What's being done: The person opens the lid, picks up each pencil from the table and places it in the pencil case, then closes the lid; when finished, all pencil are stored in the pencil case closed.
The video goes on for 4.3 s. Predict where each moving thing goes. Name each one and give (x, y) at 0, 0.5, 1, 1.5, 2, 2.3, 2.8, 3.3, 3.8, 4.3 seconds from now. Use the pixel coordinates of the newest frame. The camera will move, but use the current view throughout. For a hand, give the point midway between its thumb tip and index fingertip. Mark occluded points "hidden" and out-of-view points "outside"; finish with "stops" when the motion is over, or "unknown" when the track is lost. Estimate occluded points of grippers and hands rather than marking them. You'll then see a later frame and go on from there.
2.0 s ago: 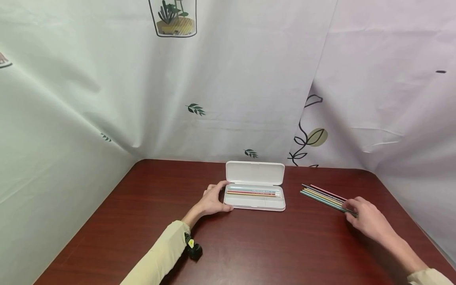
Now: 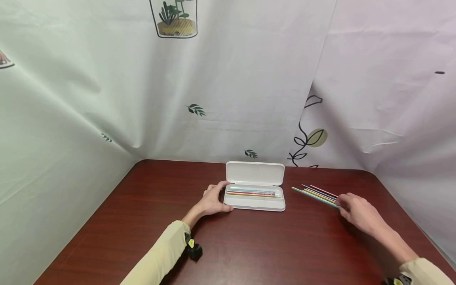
teal pencil: (318, 199) (297, 193) (274, 190) (259, 188) (254, 188) stops
right hand: (339, 211) (317, 202) (293, 195) (278, 193) (269, 190) (267, 190) (294, 186) (339, 207) (355, 216) (355, 216)

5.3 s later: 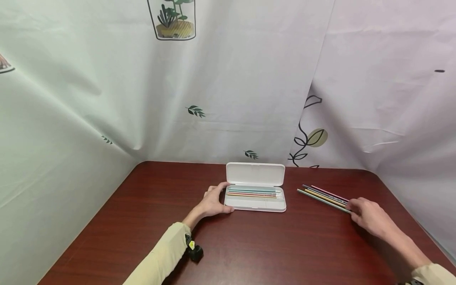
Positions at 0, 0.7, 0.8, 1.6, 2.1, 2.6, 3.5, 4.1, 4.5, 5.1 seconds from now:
pale green pencil: (327, 203) (303, 197) (299, 196) (265, 191) (255, 190) stops
right hand: (350, 216) (325, 207) (320, 205) (286, 196) (275, 197) (272, 198) (301, 193) (343, 208) (352, 213) (354, 213)

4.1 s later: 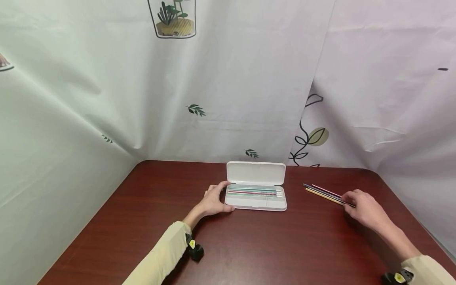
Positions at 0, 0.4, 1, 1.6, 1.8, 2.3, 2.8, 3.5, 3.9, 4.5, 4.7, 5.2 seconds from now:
yellow pencil: (337, 202) (337, 202) (337, 202) (336, 203) (336, 203) (331, 201) (313, 197) (280, 190) (262, 189) (255, 190) stops
right hand: (344, 207) (353, 212) (355, 213) (354, 214) (355, 214) (349, 212) (331, 206) (297, 196) (282, 193) (271, 194) stops

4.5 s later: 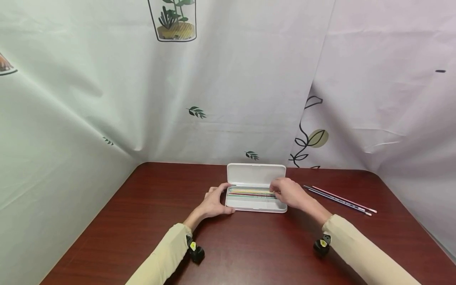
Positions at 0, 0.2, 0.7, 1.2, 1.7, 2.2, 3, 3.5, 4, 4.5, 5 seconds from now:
dark blue pencil: (338, 202) (338, 202) (338, 202) (338, 202) (338, 202) (338, 202) (338, 202) (338, 202) (338, 202) (327, 198) (306, 194)
right hand: (272, 196) (270, 196) (269, 196) (273, 195) (314, 199) (352, 212) (358, 213) (358, 213) (358, 213) (346, 209) (325, 202)

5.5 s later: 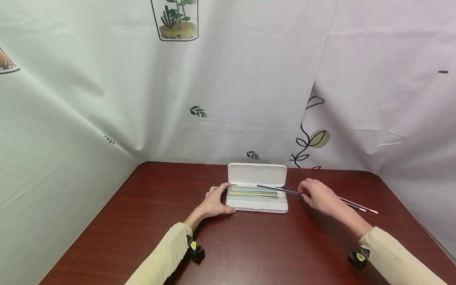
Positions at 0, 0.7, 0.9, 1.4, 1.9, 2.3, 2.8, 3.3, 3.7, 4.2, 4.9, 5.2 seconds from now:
dark blue pencil: (282, 190) (261, 188) (258, 189) (255, 190) stops
right hand: (301, 197) (280, 192) (276, 192) (272, 194) (269, 194) (273, 194) (315, 197) (342, 205) (348, 206) stops

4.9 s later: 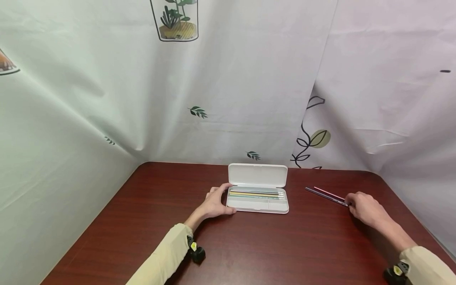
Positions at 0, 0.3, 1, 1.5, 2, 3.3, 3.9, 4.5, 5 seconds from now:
dark purple-blue pencil: (335, 200) (333, 199) (316, 195) (294, 192) (272, 189) (255, 189) stops
right hand: (350, 208) (348, 208) (332, 204) (310, 199) (287, 195) (267, 192) (291, 187) (348, 204) (364, 208)

